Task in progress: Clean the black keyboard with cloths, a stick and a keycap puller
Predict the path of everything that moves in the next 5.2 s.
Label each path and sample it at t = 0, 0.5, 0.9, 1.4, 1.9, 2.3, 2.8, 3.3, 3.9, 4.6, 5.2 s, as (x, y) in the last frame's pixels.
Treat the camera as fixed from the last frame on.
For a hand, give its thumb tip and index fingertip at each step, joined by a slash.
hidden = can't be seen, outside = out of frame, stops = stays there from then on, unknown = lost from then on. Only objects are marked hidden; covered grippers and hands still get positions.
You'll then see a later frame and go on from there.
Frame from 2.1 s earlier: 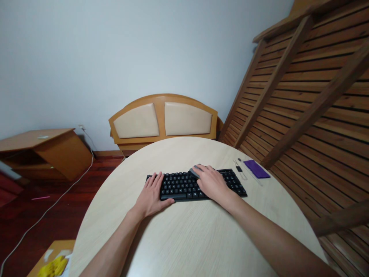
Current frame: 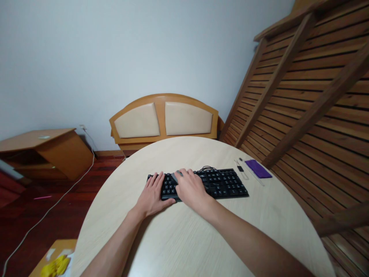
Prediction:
grey and yellow cloth: (180, 178) (179, 184) (183, 197) (192, 193) (193, 181) (200, 182) (204, 182) (199, 184) (208, 169) (215, 197) (214, 174)
left hand: (174, 200)/(166, 174) (173, 199)/(166, 175) (172, 199)/(165, 175) (174, 201)/(165, 174) (173, 199)/(165, 174) (173, 198)/(167, 174) (184, 198)/(181, 178) stops
right hand: (179, 184)/(176, 178) (175, 191)/(173, 183) (182, 205)/(177, 197) (193, 201)/(185, 190) (194, 189)/(186, 180) (202, 191)/(194, 180) (205, 189)/(198, 178) (198, 191)/(191, 181) (209, 174)/(201, 167) (218, 203)/(208, 191) (216, 180)/(208, 172)

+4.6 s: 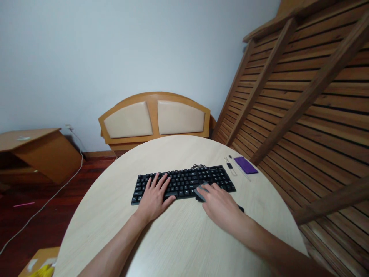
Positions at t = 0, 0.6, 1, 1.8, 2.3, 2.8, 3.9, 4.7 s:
black keyboard: (184, 185) (184, 185) (184, 185) (184, 185) (184, 185) (186, 186) (171, 188) (171, 188)
grey and yellow cloth: (205, 194) (204, 171) (208, 183) (213, 197) (202, 170) (207, 177) (206, 173) (213, 191)
left hand: (174, 196)/(171, 178) (174, 196)/(171, 178) (174, 196)/(170, 178) (174, 196)/(171, 178) (174, 196)/(170, 178) (174, 197)/(171, 178) (181, 200)/(176, 177) (189, 199)/(182, 174)
right hand: (207, 199)/(197, 189) (206, 177)/(198, 170) (211, 191)/(202, 179) (218, 206)/(207, 192) (204, 173)/(197, 166) (208, 183)/(202, 173) (208, 180)/(200, 170) (216, 200)/(207, 187)

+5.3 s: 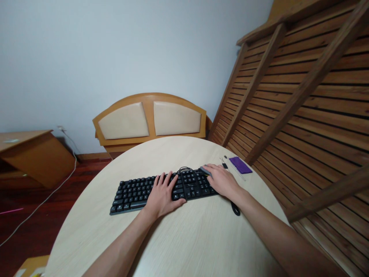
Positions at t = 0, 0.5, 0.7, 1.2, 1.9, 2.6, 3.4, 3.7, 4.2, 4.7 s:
grey and yellow cloth: (209, 172) (211, 179) (214, 185) (218, 186) (207, 185) (209, 172) (216, 192) (200, 172) (192, 178) (193, 183)
right hand: (211, 176)/(203, 168) (214, 186)/(205, 175) (218, 194)/(208, 181) (218, 190)/(210, 180) (210, 192)/(201, 181) (211, 177)/(202, 168) (218, 197)/(209, 188) (201, 176)/(195, 167) (193, 185)/(188, 176) (194, 189)/(188, 179)

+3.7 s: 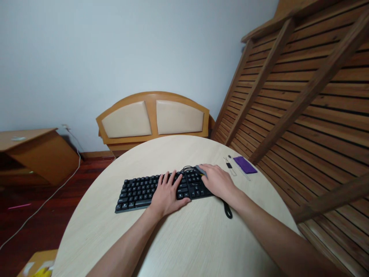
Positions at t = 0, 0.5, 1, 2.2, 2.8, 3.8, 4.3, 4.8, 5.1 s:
black keyboard: (170, 189) (170, 189) (170, 188) (178, 187) (180, 185) (179, 180) stops
grey and yellow cloth: (205, 172) (197, 178) (198, 182) (197, 188) (184, 178) (199, 205) (196, 215) (191, 210) (192, 212)
left hand: (189, 199)/(182, 175) (190, 199)/(180, 174) (189, 200)/(178, 172) (176, 201)/(164, 174) (168, 200)/(157, 176) (179, 194)/(178, 186) (176, 202)/(177, 200) (175, 199)/(170, 199) (177, 216)/(170, 208)
right hand: (206, 175)/(199, 166) (197, 184)/(192, 175) (198, 188)/(192, 178) (196, 193)/(189, 184) (181, 181)/(177, 174) (196, 192)/(192, 181) (196, 220)/(184, 191) (202, 216)/(186, 199) (211, 212)/(193, 209)

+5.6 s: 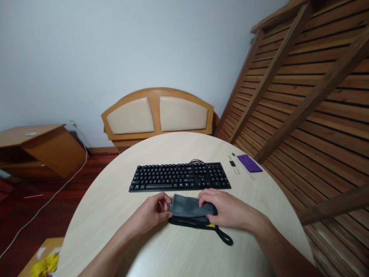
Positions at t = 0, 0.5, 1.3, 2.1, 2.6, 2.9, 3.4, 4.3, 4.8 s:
grey and yellow cloth: (192, 212) (195, 220) (187, 221) (189, 180) (198, 170) (200, 169) (207, 185) (245, 164) (252, 165)
left hand: (171, 215)/(170, 208) (168, 221)/(176, 223) (175, 214)/(175, 201) (159, 185)/(161, 176) (160, 186)/(160, 176) (160, 187)/(160, 176) stops
right hand: (211, 216)/(200, 210) (208, 243)/(203, 231) (184, 240)/(178, 211) (185, 189)/(183, 173) (198, 175)/(194, 162) (198, 171)/(194, 163) (207, 191)/(201, 178) (238, 162)/(243, 154) (209, 169)/(208, 159)

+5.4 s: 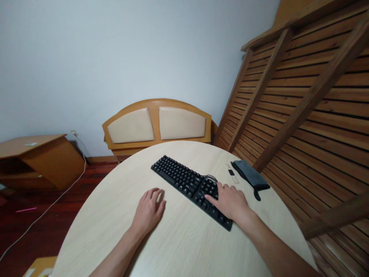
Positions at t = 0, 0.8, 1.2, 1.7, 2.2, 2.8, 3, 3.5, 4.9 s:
black keyboard: (189, 186) (210, 175) (213, 173) (218, 173) stops
left hand: (162, 200)/(163, 192) (162, 201)/(162, 194) (162, 201)/(162, 193) (162, 201)/(163, 193) (173, 213)/(170, 192) (172, 215)/(170, 193) (172, 215)/(170, 193) (168, 214)/(167, 196) unknown
right hand: (207, 193)/(218, 188) (206, 190)/(208, 176) (207, 184)/(212, 173) (212, 183)/(215, 173) (182, 216)/(184, 191) (182, 215)/(185, 190) (182, 214)/(184, 190) (186, 207)/(186, 189) (205, 192)/(211, 176)

